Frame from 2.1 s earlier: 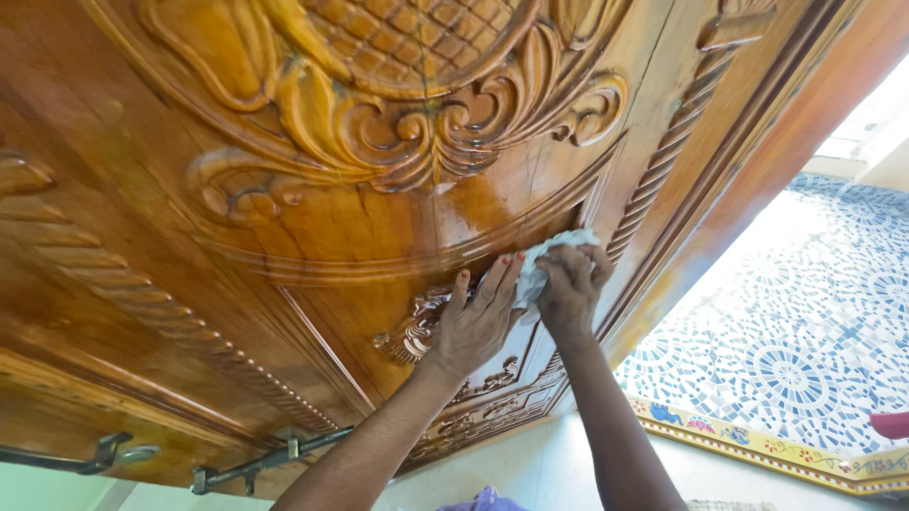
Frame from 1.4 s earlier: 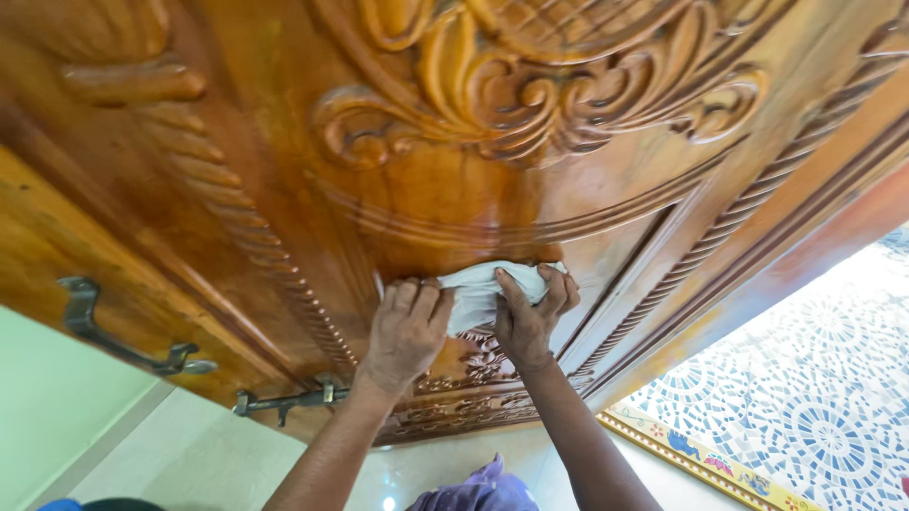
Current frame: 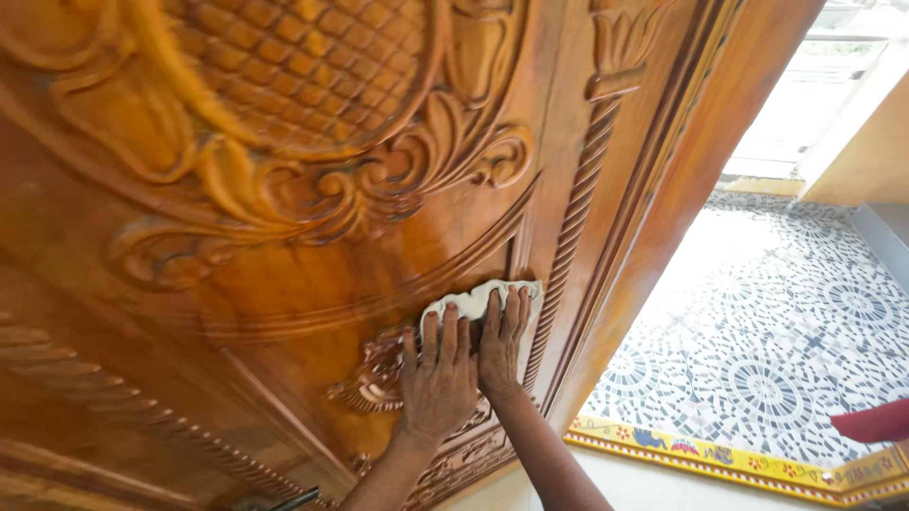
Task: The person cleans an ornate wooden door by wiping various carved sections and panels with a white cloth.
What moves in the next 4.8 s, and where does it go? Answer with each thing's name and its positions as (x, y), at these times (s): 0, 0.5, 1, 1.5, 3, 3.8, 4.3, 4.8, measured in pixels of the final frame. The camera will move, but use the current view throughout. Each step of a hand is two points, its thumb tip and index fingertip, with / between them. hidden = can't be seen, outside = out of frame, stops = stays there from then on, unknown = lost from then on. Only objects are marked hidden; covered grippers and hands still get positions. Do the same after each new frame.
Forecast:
white cloth: (483, 308) (534, 246) (547, 273) (508, 249) (588, 239) (637, 101) (631, 71) outside
left hand: (473, 357)/(458, 318) (503, 296)/(498, 259) (535, 315)/(512, 277) (578, 362)/(585, 319) (619, 258)/(598, 224) (638, 95)/(648, 28) (659, 99)/(612, 10) outside
right hand: (470, 321)/(495, 292) (526, 235)/(529, 209) (556, 265)/(553, 247) (499, 232)/(503, 198) (588, 233)/(585, 202) (639, 75)/(650, 4) outside outside

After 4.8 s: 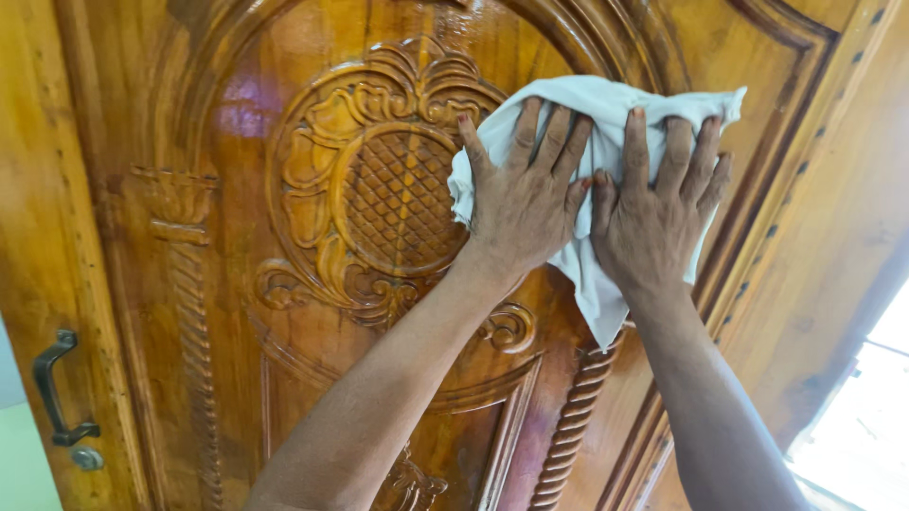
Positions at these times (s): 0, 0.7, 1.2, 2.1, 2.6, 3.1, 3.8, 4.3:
white cloth: (594, 177) (469, 92) (337, 69) (269, 189) (426, 129) (466, 313) (344, 222) (210, 155)
left hand: (585, 179)/(581, 118) (442, 90)/(417, 21) (300, 99)/(266, 34) (286, 210)/(225, 146) (435, 157)/(408, 81) (479, 335)/(472, 311) (335, 219)/(299, 166) (197, 143)/(166, 89)
right hand: (599, 175)/(636, 113) (446, 79)/(450, 16) (314, 78)/(295, 19) (284, 196)/(239, 149) (466, 144)/(450, 95) (497, 346)/(495, 314) (339, 240)/(330, 181) (159, 150)/(174, 95)

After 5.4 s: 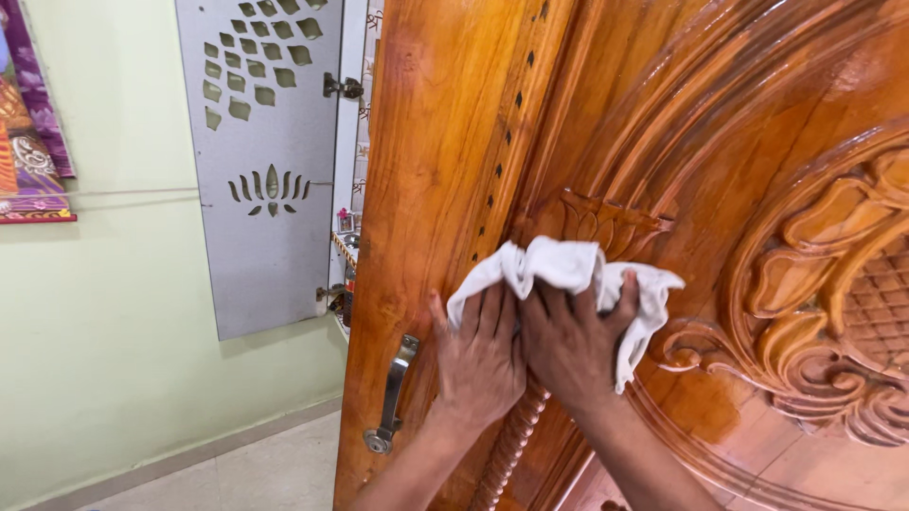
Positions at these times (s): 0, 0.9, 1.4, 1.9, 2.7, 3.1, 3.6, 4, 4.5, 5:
white cloth: (561, 291) (604, 359) (683, 422) outside outside outside (641, 476) (604, 472) (506, 385) (505, 269)
left hand: (519, 331)/(504, 284) (595, 382)/(593, 333) (697, 462)/(684, 407) outside outside outside (623, 473)/(617, 440) (582, 474)/(581, 440) (493, 372)/(462, 329) (492, 249)/(475, 194)
right hand: (528, 302)/(521, 270) (611, 371)/(625, 335) (708, 454)/(724, 425) outside outside outside (634, 490)/(644, 465) (595, 489)/(590, 458) (499, 381)/(511, 347) (496, 247)/(519, 201)

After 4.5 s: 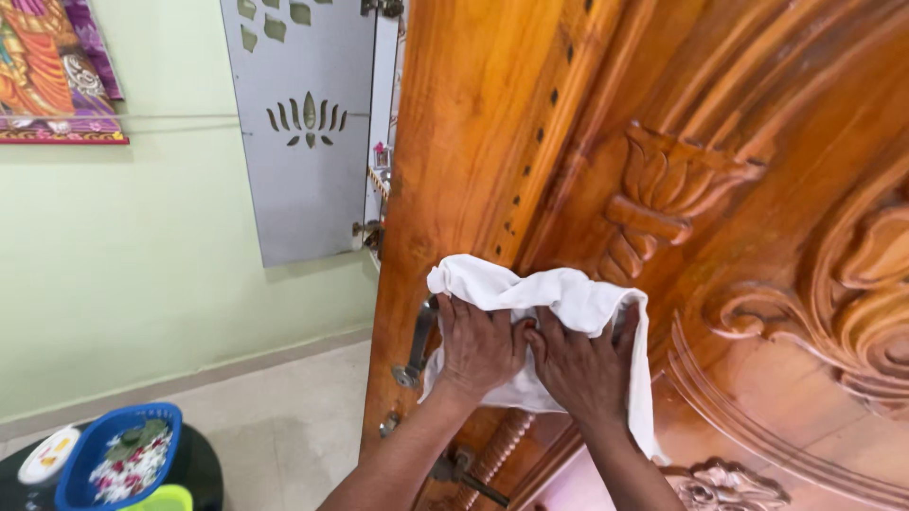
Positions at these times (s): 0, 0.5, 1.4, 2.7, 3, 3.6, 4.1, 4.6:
white cloth: (540, 334) (553, 213) outside (511, 85) outside outside (699, 2) outside
left hand: (528, 320)/(499, 274) (540, 191)/(527, 126) outside (492, 62)/outside outside outside (716, 0)/outside outside
right hand: (533, 330)/(548, 296) (546, 189)/(578, 137) outside (490, 72)/outside outside outside (725, 2)/outside outside

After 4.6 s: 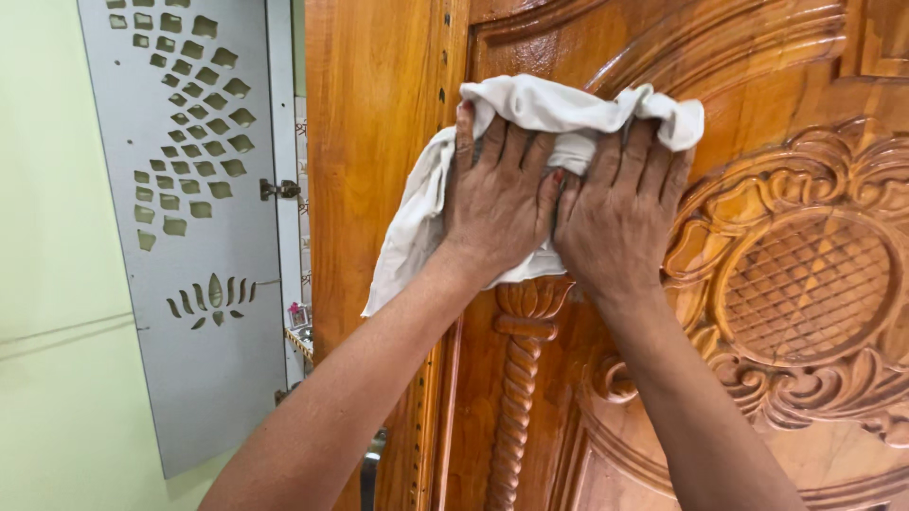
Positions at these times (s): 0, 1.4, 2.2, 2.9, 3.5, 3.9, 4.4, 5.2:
white cloth: (537, 177) (536, 309) (433, 283) (367, 395) (420, 441) outside (322, 489) outside
left hand: (559, 172)/(551, 111) (517, 298)/(486, 243) (417, 276)/(378, 238) (346, 403)/(319, 364) (411, 470)/(406, 424) outside outside/(275, 497) outside
right hand: (568, 174)/(632, 114) (550, 296)/(580, 249) (424, 275)/(429, 224) (369, 404)/(341, 364) (422, 470)/(418, 431) outside outside/(319, 486) outside

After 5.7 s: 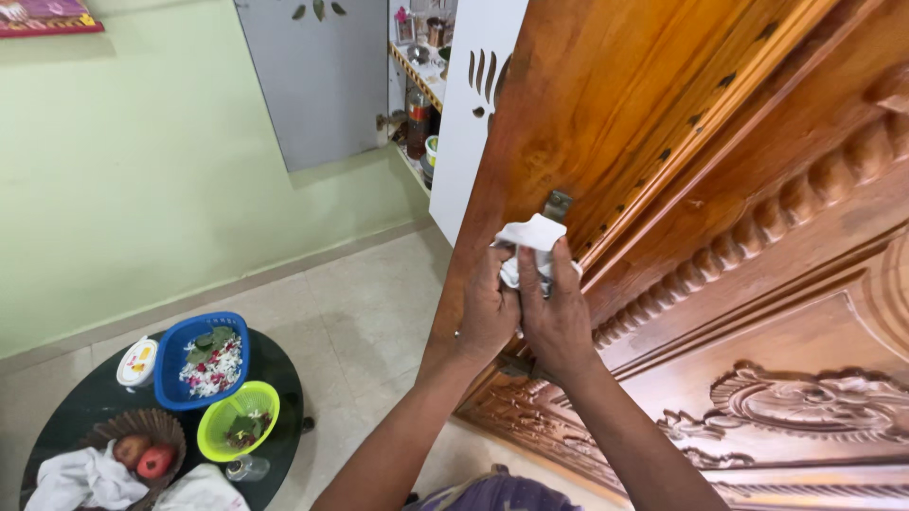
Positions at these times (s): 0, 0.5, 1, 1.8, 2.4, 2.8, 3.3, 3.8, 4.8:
white cloth: (533, 251) (493, 313) (475, 312) (586, 362) (605, 288) (639, 292) (767, 178) (908, 44) outside
left hand: (506, 280)/(515, 254) (479, 336)/(492, 318) (461, 327)/(462, 306) (547, 366)/(549, 353) (630, 304)/(646, 272) (647, 308)/(658, 273) (759, 194)/(795, 145) (902, 113)/outside outside
right hand: (531, 284)/(531, 252) (524, 349)/(512, 327) (502, 349)/(493, 325) (630, 374)/(626, 356) (650, 294)/(689, 278) (693, 307)/(724, 287) (826, 178)/(904, 161) outside outside

